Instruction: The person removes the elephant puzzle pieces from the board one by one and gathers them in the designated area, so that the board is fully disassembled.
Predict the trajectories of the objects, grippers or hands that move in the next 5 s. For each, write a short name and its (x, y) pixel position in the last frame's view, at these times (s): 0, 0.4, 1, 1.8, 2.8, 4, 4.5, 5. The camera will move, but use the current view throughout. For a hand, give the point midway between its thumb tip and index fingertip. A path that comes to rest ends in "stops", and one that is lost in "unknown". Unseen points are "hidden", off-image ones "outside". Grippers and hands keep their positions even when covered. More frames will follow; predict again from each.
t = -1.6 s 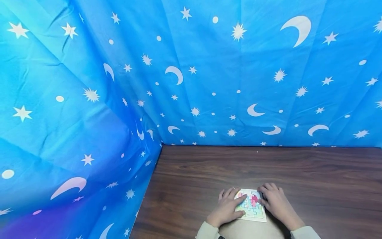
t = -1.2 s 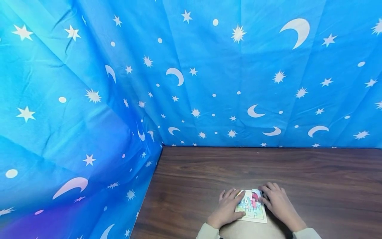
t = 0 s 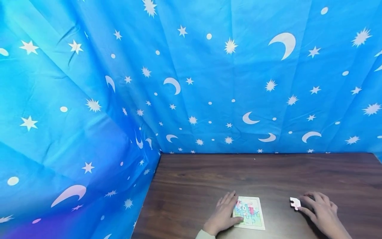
light blue puzzle piece with pink tab: (247, 202) (247, 202) (247, 202) (247, 202) (246, 201) (246, 201) (254, 197) (270, 198)
right hand: (299, 202) (305, 206) (298, 202) (253, 202) (251, 200) (251, 201) (261, 199) (276, 200)

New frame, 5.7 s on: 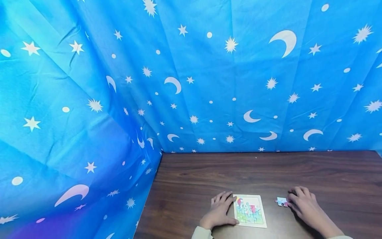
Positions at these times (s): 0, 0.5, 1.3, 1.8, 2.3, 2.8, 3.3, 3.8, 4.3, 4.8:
yellow and pink corner puzzle piece: (240, 201) (240, 201) (240, 201) (240, 201) (240, 201) (239, 200) (239, 201) (243, 195) (261, 193) (268, 199)
right hand: (289, 204) (291, 204) (278, 195) (258, 195) (243, 199) (243, 200) (243, 201) (247, 196) (265, 193) (272, 199)

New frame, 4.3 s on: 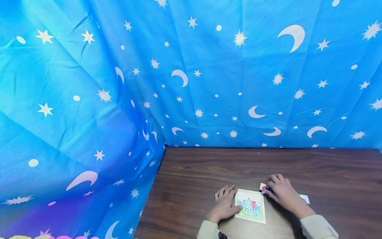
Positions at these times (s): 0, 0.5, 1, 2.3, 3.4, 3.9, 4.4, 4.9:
yellow and pink corner puzzle piece: (263, 188) (270, 193) (267, 196) hidden hidden hidden hidden hidden
right hand: (267, 188) (274, 193) (271, 196) (263, 205) stops

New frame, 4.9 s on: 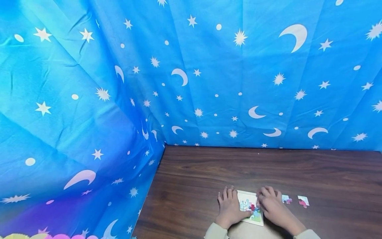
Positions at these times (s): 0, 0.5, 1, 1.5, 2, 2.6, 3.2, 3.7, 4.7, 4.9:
red and blue edge puzzle piece: (254, 207) (253, 207) (255, 200) (278, 198) (300, 209) (306, 217) stops
left hand: (246, 200) (247, 200) (248, 201) (239, 203) (240, 202) (239, 204) (239, 203) (241, 204) (242, 210) (243, 210)
right hand: (261, 205) (260, 203) (261, 199) (285, 197) (305, 204) (311, 213) (305, 208) (271, 195) (250, 202) (250, 202)

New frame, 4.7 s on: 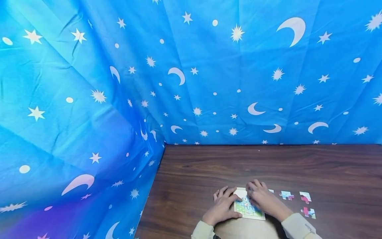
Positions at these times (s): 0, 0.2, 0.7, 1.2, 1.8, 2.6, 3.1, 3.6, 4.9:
blue and white puzzle piece with tabs: (248, 202) (247, 201) (248, 201) (249, 197) (266, 195) (289, 210) stops
right hand: (251, 200) (252, 200) (251, 196) (255, 194) (270, 194) (293, 208) (293, 210) (284, 205) (240, 203)

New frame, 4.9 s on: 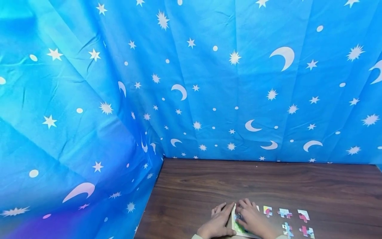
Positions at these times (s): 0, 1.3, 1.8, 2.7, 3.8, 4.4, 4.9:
blue and green edge puzzle piece: (238, 218) (238, 215) (239, 217) (244, 217) (253, 213) (267, 220) (270, 225)
right hand: (237, 217) (240, 216) (242, 217) (245, 217) (261, 213) (275, 222) (278, 226)

